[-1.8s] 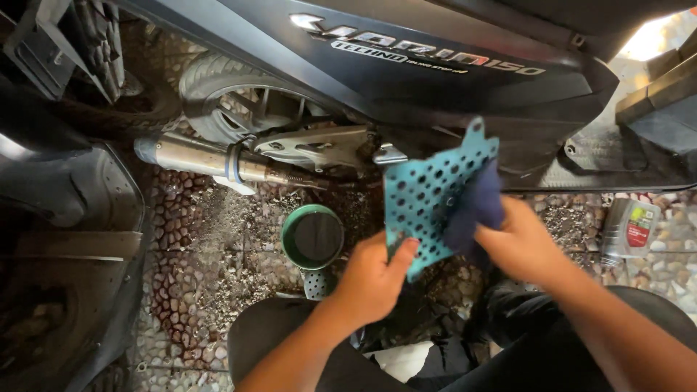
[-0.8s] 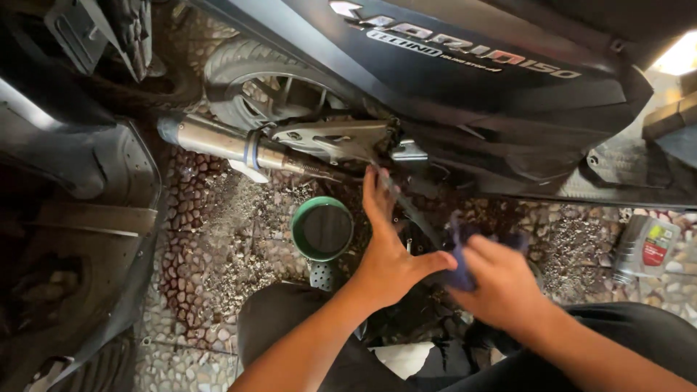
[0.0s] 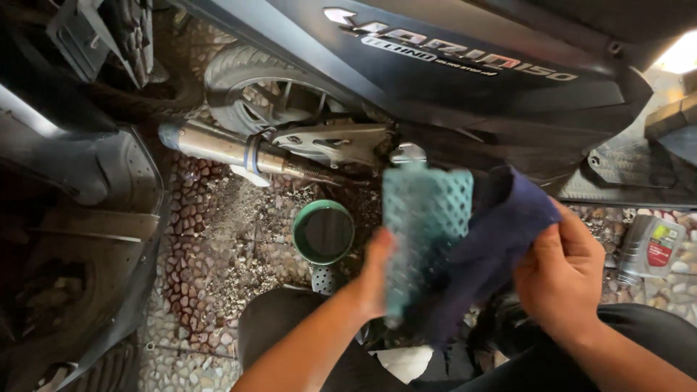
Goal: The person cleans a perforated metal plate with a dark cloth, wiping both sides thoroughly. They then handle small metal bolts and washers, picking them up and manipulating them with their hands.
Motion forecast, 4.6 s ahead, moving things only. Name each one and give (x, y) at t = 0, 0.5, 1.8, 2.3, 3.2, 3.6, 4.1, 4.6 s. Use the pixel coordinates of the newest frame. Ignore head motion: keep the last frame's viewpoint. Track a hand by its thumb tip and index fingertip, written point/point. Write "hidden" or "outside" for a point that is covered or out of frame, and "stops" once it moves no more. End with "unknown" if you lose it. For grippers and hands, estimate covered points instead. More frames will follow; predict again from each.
teal perforated metal plate: (425, 234) (440, 275) (446, 252) (435, 240) (394, 216) (414, 244) (371, 217) (385, 224)
dark blue cloth: (495, 240) (435, 229) (447, 260) (470, 258) (451, 259) (480, 242) (445, 284) (459, 246)
left hand: (389, 228)/(434, 205) (411, 248)/(464, 265) (410, 236)/(468, 252) (397, 229)/(456, 236) (342, 203)/(425, 187) (358, 235)/(436, 226) (310, 206)/(398, 179) (316, 213)/(411, 188)
right hand: (546, 222)/(533, 198) (450, 272)/(435, 235) (464, 273)/(444, 227) (503, 249)/(479, 212) (449, 310)/(414, 264) (492, 259)/(474, 206) (477, 304)/(438, 266) (464, 293)/(436, 256)

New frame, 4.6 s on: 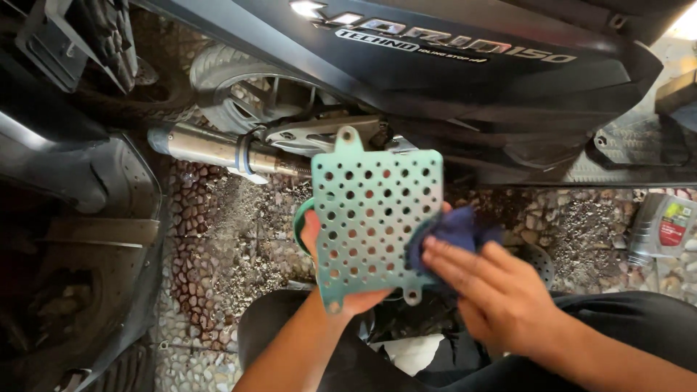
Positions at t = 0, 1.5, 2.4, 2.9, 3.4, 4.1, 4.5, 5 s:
teal perforated metal plate: (377, 221) (374, 217) (441, 213) (460, 212) (437, 217) (417, 220) (457, 208) (663, 143)
dark blue cloth: (455, 240) (447, 292) (495, 261) (526, 240) (508, 204) (504, 235) (508, 266) (608, 212)
left hand: (305, 212)/(403, 182) (309, 210)/(402, 177) (466, 269)/(398, 183) (416, 221)/(387, 182) (396, 211)/(401, 217) (368, 205)/(375, 209) (371, 211)/(366, 181) (318, 202)/(318, 184)
right hand: (462, 287)/(431, 251) (483, 292)/(446, 270) (505, 222)/(488, 207) (535, 183)/(514, 183) (520, 218)/(510, 196) (511, 182)/(505, 167) (520, 201)/(511, 192) outside

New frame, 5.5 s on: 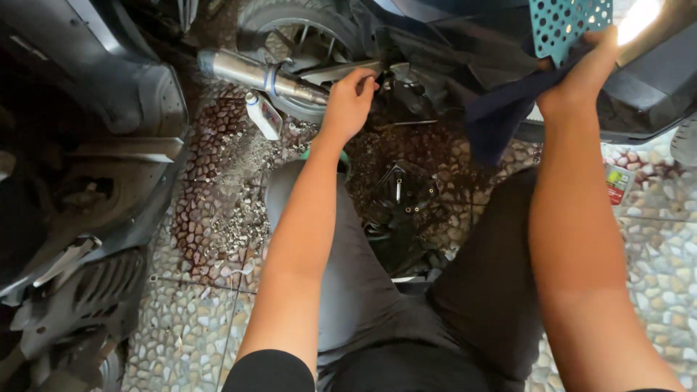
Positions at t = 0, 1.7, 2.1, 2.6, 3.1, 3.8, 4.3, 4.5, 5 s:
teal perforated metal plate: (568, 20) outside outside outside (324, 23) (349, 34) (337, 39) (342, 41) outside
dark blue cloth: (510, 107) hidden (470, 13) outside outside outside outside outside (422, 23)
left hand: (372, 79)/(373, 74) (359, 26)/(359, 21) (344, 14)/(341, 5) outside outside outside outside outside (412, 18)/outside
right hand: (593, 27)/(577, 22) (441, 154)/(431, 159) (461, 94)/(449, 100) (436, 38)/(423, 4) unknown

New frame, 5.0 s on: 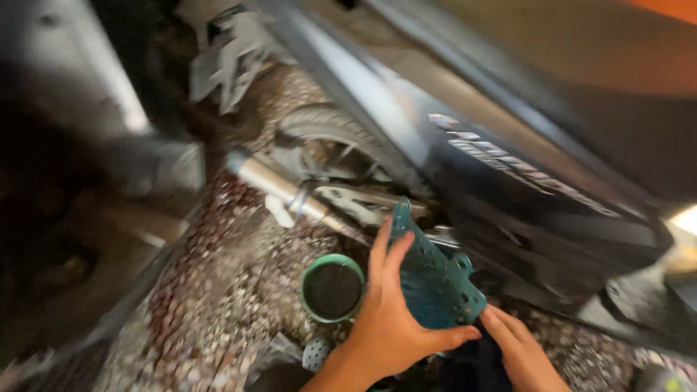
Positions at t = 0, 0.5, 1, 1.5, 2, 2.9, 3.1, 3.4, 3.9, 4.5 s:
teal perforated metal plate: (438, 278) (609, 352) (464, 365) (455, 327) (445, 330) (458, 284) stops
dark blue cloth: (477, 359) (607, 391) (493, 376) (481, 355) (499, 337) stops
left hand: (467, 334)/(405, 234) (449, 356)/(471, 275) (437, 310)/(434, 244) (414, 288)/(409, 230) (411, 284)/(405, 235) (417, 278)/(414, 237) (419, 279)/(415, 239) (421, 280)/(418, 241) (416, 278)/(412, 241) (409, 276)/(407, 242)
right hand: (491, 313)/(472, 312) (461, 314)/(457, 311) (470, 332)/(468, 330) (491, 331)/(492, 326) (470, 360)/(462, 350) (466, 352)/(469, 350) (453, 354)/(455, 352) (423, 340)/(425, 333) (415, 333)/(427, 330) (416, 349)/(425, 349)

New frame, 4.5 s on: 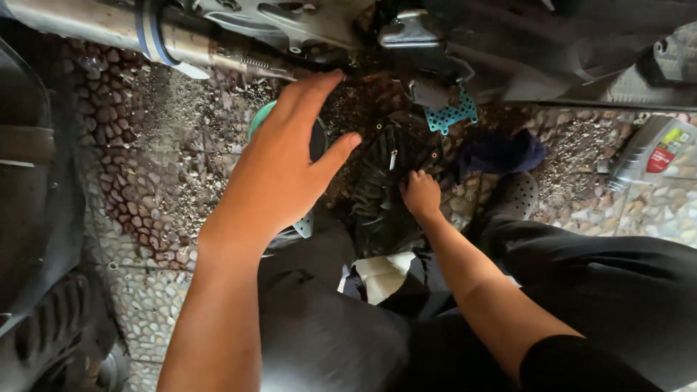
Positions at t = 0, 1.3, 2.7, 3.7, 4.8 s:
left hand: (355, 139)/(336, 73) (368, 137)/(352, 84) (376, 141)/(364, 92) (372, 143)/(356, 98) (460, 206)/(464, 168)
right hand: (401, 183)/(411, 179) (465, 134)/(449, 139) (414, 162)/(416, 166) (410, 155)/(407, 165) (480, 148)/(462, 166)

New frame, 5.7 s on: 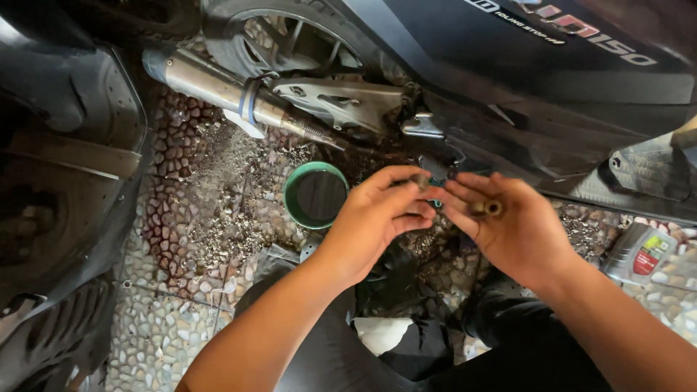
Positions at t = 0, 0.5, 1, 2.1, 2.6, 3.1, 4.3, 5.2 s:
small metal spacer: (421, 181) (439, 194) (455, 220) (433, 195) (443, 202) (421, 187) (446, 219) (445, 209)
small brass-colored spacer: (477, 208) (480, 205) (466, 217) (472, 208) (463, 202) (463, 196) (462, 221) hidden
small brass-colored spacer: (493, 208) (498, 209) (481, 221) hidden hidden hidden hidden hidden
left hand: (411, 188)/(424, 177) (441, 208)/(443, 191) (455, 235)/(457, 209) (440, 209)/(439, 186) (428, 200)/(439, 196) (420, 199)/(425, 171) (444, 232)/(441, 212) (437, 221)/(444, 199)
right hand: (493, 175)/(461, 182) (521, 165)/(458, 159) (508, 169)/(437, 171) (475, 215)/(464, 213) (472, 195)/(461, 215) (466, 197)/(450, 184) (475, 237)/(483, 212) (505, 209)/(492, 215)

